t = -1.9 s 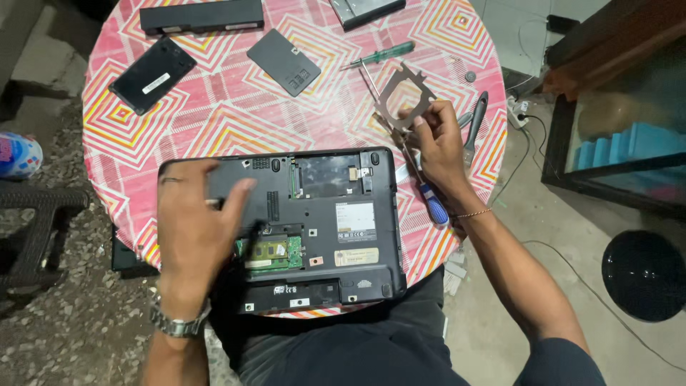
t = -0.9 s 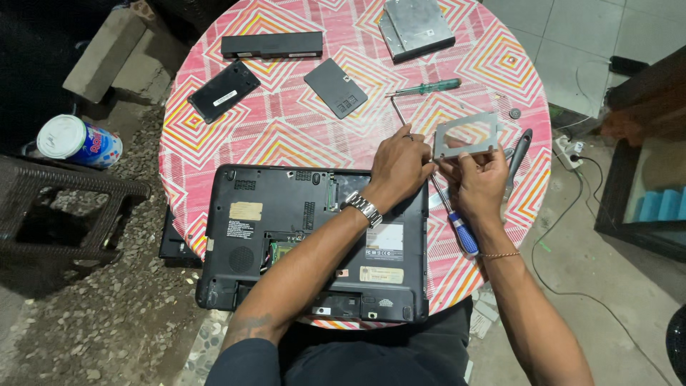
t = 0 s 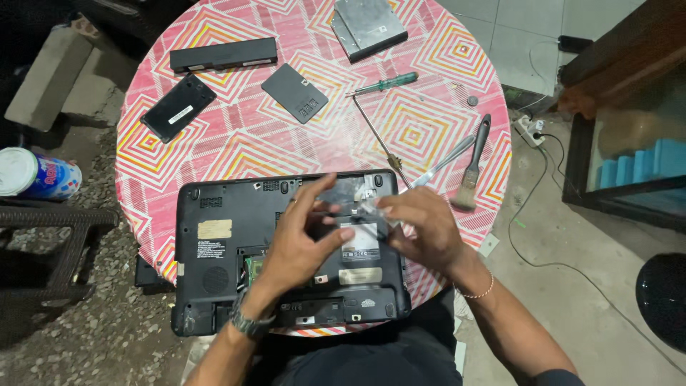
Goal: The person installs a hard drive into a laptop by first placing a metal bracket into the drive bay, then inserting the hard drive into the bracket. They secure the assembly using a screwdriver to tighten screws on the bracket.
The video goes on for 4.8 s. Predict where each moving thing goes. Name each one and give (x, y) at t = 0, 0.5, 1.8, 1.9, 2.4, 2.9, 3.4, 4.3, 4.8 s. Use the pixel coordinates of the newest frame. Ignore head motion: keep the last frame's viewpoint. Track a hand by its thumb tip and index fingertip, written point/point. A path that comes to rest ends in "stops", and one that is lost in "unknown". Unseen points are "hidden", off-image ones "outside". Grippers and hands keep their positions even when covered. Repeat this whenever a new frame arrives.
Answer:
metal hard drive bracket: (356, 204) (329, 248) (331, 246) (330, 249) (332, 252) (332, 251) (336, 241) (338, 178) (333, 184)
left hand: (356, 234)/(334, 174) (304, 253)/(305, 246) (302, 267)/(300, 260) (304, 268)/(301, 266) (305, 270)/(303, 267) (308, 269)/(306, 265) (305, 266)/(301, 256) (288, 175)/(284, 160) (285, 176)/(287, 168)
right hand: (382, 223)/(383, 214) (351, 240)/(343, 207) (353, 281)/(348, 238) (349, 286)/(345, 241) (346, 282)/(348, 240) (347, 282)/(349, 242) (356, 271)/(353, 230) (360, 204)/(348, 155) (355, 207)/(342, 164)

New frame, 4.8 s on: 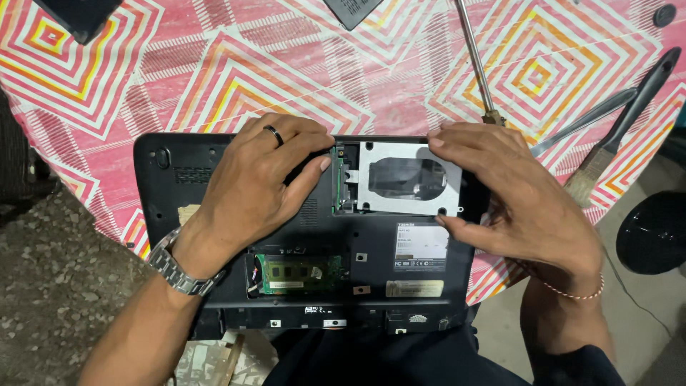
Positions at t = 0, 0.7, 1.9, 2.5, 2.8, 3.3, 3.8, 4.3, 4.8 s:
metal hard drive bracket: (407, 178) (396, 179) (390, 177) (397, 175) (395, 175) (395, 174) (394, 169) (395, 174) (403, 161)
left hand: (327, 158)/(330, 140) (327, 158)/(327, 140) (342, 185)/(342, 166) (356, 183)/(351, 173) (353, 185)/(350, 175) (355, 185)/(350, 171) (349, 183)/(350, 153) (209, 264)/(150, 219) (207, 340)/(201, 319)
right hand: (437, 220)/(433, 150) (432, 230)/(419, 151) (455, 187)/(453, 142) (470, 176)/(465, 158) (466, 176)/(460, 158) (444, 174)/(444, 145) (432, 164)/(430, 133) (427, 176)/(433, 170) (441, 161)/(460, 178)

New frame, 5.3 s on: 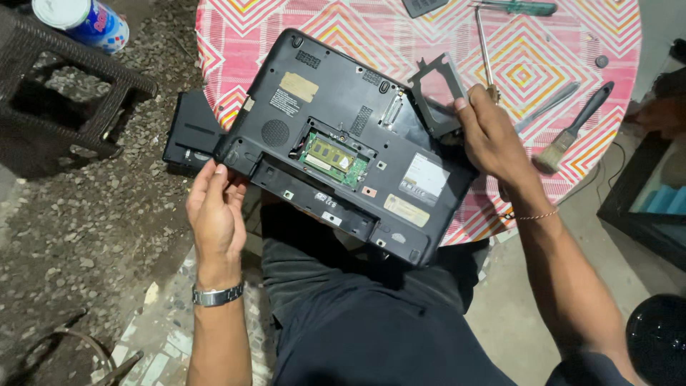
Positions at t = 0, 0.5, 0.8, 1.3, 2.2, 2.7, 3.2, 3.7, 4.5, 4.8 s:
metal hard drive bracket: (439, 96) (454, 156) (438, 195) (409, 220) (382, 221) (374, 206) (377, 214) (369, 217) (404, 202) (380, 187)
left hand: (219, 168)/(217, 160) (226, 95)/(203, 92) (235, 43)/(221, 34) (331, 28)/(313, 19) (366, 225)/(363, 195) (376, 238)/(353, 199) (380, 254)/(355, 221) (364, 245)/(340, 229) (331, 234)/(319, 215) (358, 254)/(340, 223)
right hand: (459, 103)/(463, 112) (478, 164)/(468, 175) (465, 212)/(451, 219) (428, 235)/(415, 242) (389, 259)/(392, 227) (391, 223)/(382, 219) (396, 232)/(401, 219) (388, 240)/(401, 211) (416, 180)/(428, 149) (372, 179)/(384, 156)

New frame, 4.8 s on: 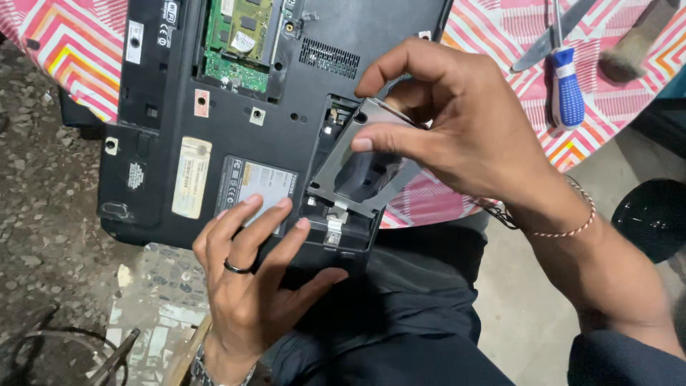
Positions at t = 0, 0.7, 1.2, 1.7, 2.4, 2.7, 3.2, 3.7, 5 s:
metal hard drive bracket: (367, 161) (437, 150) (451, 132) (394, 179) (370, 183) (362, 177) (358, 179) (355, 178) (356, 172)
left hand: (345, 268)/(307, 228) (321, 280)/(279, 263) (322, 279)/(281, 263) (372, 253)/(330, 219) (327, 235)/(318, 228) (323, 227)/(313, 223) (318, 226)/(307, 223) (314, 226)/(303, 225) (324, 224)/(313, 217)
right hand: (348, 148)/(365, 100) (478, 105)/(489, 82) (507, 126)/(503, 73) (427, 219)/(409, 196) (396, 211)/(398, 181) (386, 204)/(404, 158) (381, 219)/(402, 154) (379, 218)/(401, 156) (384, 194)/(410, 152)

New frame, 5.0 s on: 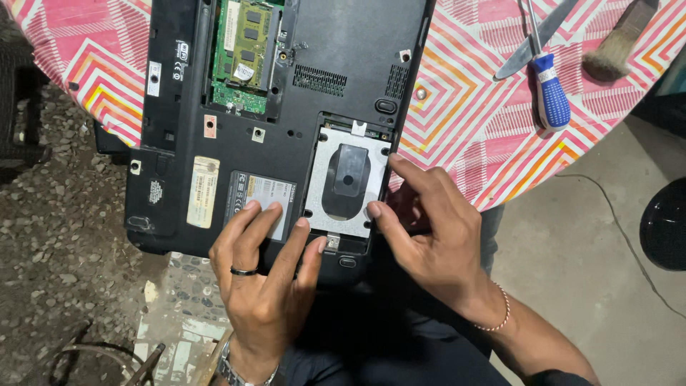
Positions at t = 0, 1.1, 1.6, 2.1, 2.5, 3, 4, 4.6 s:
metal hard drive bracket: (346, 182) (347, 180) (348, 177) (347, 177) (320, 179) (310, 181) (301, 184) (306, 180)
left hand: (320, 232)/(308, 226) (348, 240)/(333, 220) (380, 251)/(365, 223) (377, 251)/(361, 230) (335, 257)/(303, 243) (306, 270)/(256, 241) (281, 260)/(254, 246) (300, 265)/(280, 236)
right hand: (374, 202)/(394, 161) (378, 201)/(395, 160) (376, 204)/(383, 171) (401, 194)/(394, 162) (379, 190)/(378, 160) (356, 174)/(361, 142) (316, 151)/(326, 149) (314, 154)/(327, 149)

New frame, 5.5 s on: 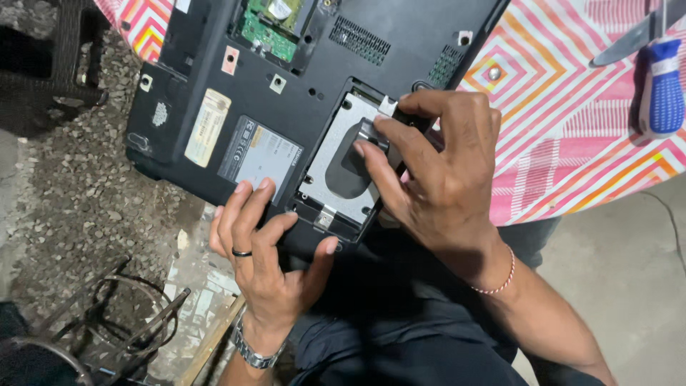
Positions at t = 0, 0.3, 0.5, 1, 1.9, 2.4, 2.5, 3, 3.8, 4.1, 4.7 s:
metal hard drive bracket: (349, 158) (348, 160) (352, 162) (356, 159) (360, 168) (436, 175) (432, 181) (349, 259) (388, 228) (395, 183) (359, 178)
left hand: (332, 243)/(296, 220) (347, 243)/(314, 206) (363, 232)/(336, 187) (364, 220)/(340, 184) (348, 238)/(258, 192) (337, 235)/(310, 208) (342, 240)/(311, 211) (342, 272)/(290, 216) (312, 271)/(290, 257) (346, 264)/(289, 219) (365, 254)/(296, 182)
right hand: (361, 135)/(382, 122) (371, 142)/(377, 125) (380, 135)/(377, 132) (379, 132)/(375, 134) (391, 137)/(400, 137) (485, 160)/(489, 155) (480, 161)/(483, 159) (386, 244)/(406, 210) (438, 245)/(437, 201) (452, 173)/(441, 114) (381, 146)/(356, 107)

